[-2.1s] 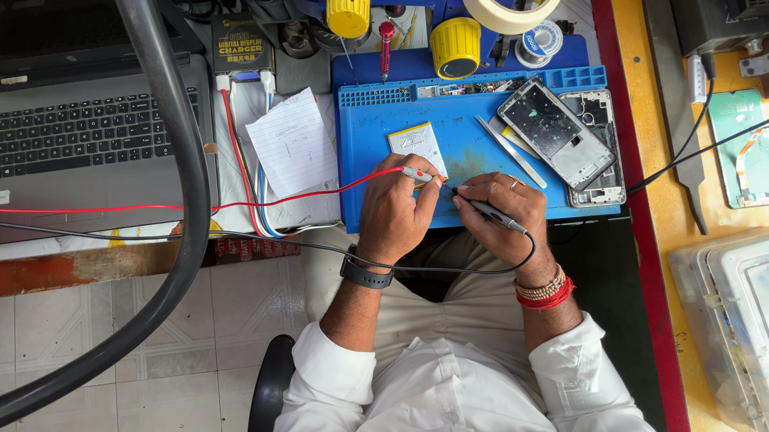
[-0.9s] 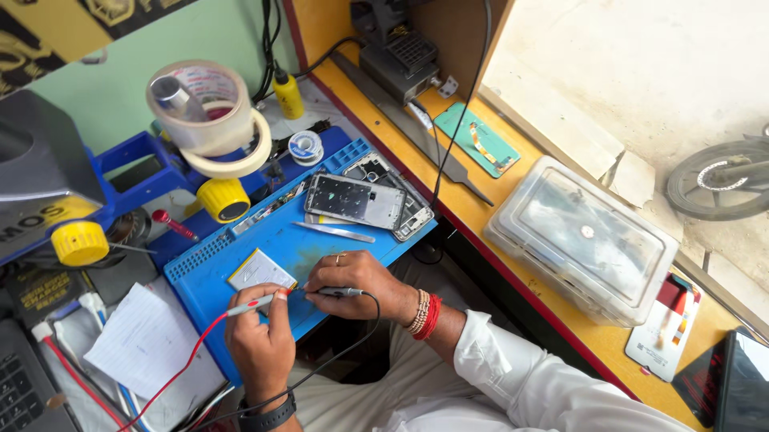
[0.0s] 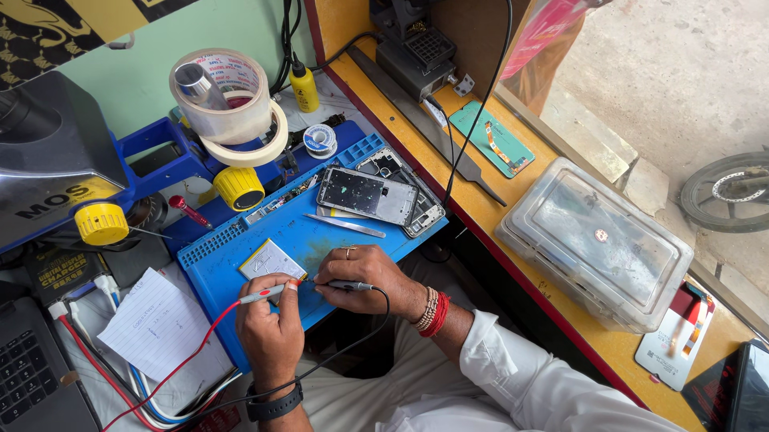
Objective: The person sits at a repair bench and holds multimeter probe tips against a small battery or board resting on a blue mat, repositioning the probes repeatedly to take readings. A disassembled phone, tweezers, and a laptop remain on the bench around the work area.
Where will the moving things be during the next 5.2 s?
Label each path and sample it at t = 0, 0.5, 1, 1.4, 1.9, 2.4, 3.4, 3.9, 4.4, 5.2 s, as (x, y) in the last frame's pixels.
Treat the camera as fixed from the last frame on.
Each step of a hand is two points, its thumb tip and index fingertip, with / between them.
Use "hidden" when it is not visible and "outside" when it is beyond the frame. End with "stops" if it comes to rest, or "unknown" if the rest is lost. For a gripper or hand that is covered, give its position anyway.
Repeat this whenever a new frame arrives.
grey multimeter probe with red lead: (267, 293) (267, 293) (277, 282) (279, 281) (281, 279) (284, 277) (281, 280) (284, 277) stops
grey multimeter probe with black lead: (347, 284) (348, 285) (352, 276) (354, 274) (359, 274) stops
left hand: (292, 283)/(288, 281) (293, 281)/(289, 280) (293, 276)/(289, 279) (297, 273)/(292, 278) (298, 272)/(293, 276) (300, 271)/(295, 276) stops
right hand: (322, 294)/(321, 284) (320, 292)/(321, 283) (322, 283)/(321, 274) (323, 281)/(323, 273) (325, 281)/(326, 273) (328, 280)/(328, 272) (328, 282)/(325, 272) (328, 280)/(327, 271) stops

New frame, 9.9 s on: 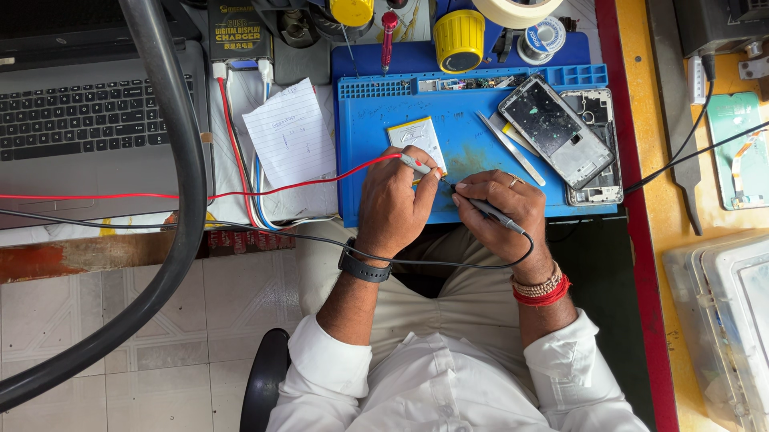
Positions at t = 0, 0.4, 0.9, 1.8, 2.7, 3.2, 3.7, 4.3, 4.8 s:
grey multimeter probe with red lead: (417, 164) (416, 165) (405, 166) (394, 165) (396, 167) (401, 166) (415, 164) stops
grey multimeter probe with black lead: (494, 212) (493, 212) (489, 215) (476, 213) (478, 214) (485, 214) (491, 211) stops
left hand: (438, 171)/(431, 170) (438, 172)/(431, 171) (431, 174)/(425, 172) (421, 173)/(416, 169) (423, 173)/(417, 171) (429, 172)/(424, 170) (437, 172)/(431, 170) stops

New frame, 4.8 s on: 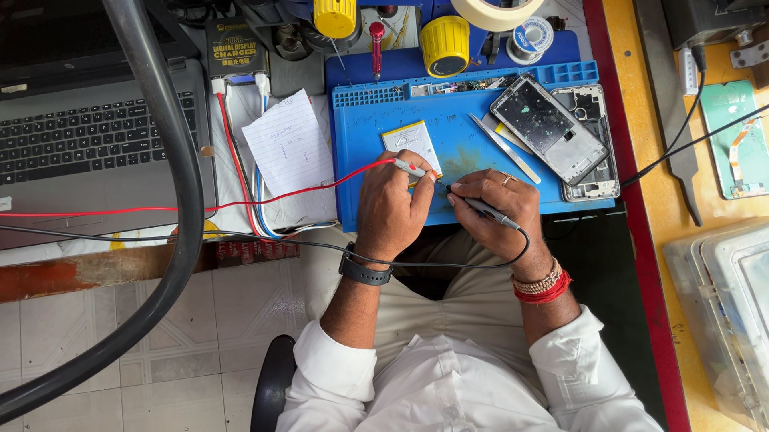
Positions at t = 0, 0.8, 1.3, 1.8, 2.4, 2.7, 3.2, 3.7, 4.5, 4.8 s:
grey multimeter probe with red lead: (412, 169) (399, 170) (391, 170) (388, 170) (390, 169) (390, 170) (391, 171) (393, 170) (416, 165) (418, 166)
grey multimeter probe with black lead: (490, 210) (481, 212) (474, 211) (471, 211) (473, 213) (476, 211) (475, 212) (477, 213) (490, 205) (492, 207)
left hand: (432, 175)/(426, 173) (426, 176)/(421, 175) (419, 175)/(413, 173) (416, 175)/(410, 173) (418, 176)/(414, 173) (419, 177)/(415, 172) (419, 177)/(415, 171) (420, 177)/(416, 173) (432, 171)/(425, 170) (434, 172)/(429, 172)

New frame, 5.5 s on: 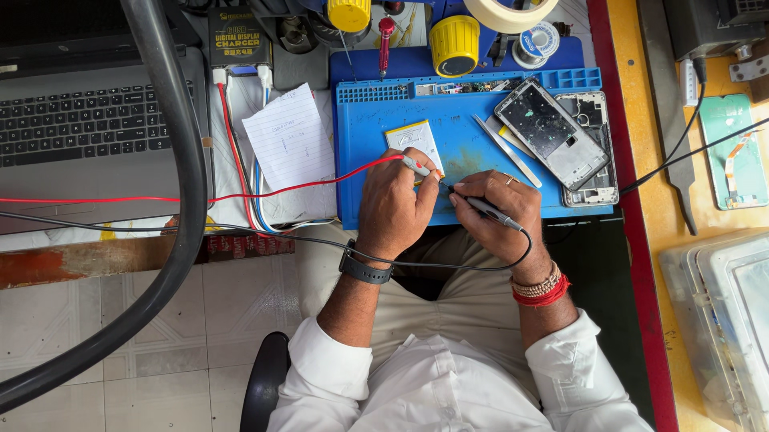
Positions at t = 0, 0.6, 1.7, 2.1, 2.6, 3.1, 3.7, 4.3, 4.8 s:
grey multimeter probe with red lead: (418, 167) (421, 167) (420, 168) (419, 167) (416, 167) (402, 169) stops

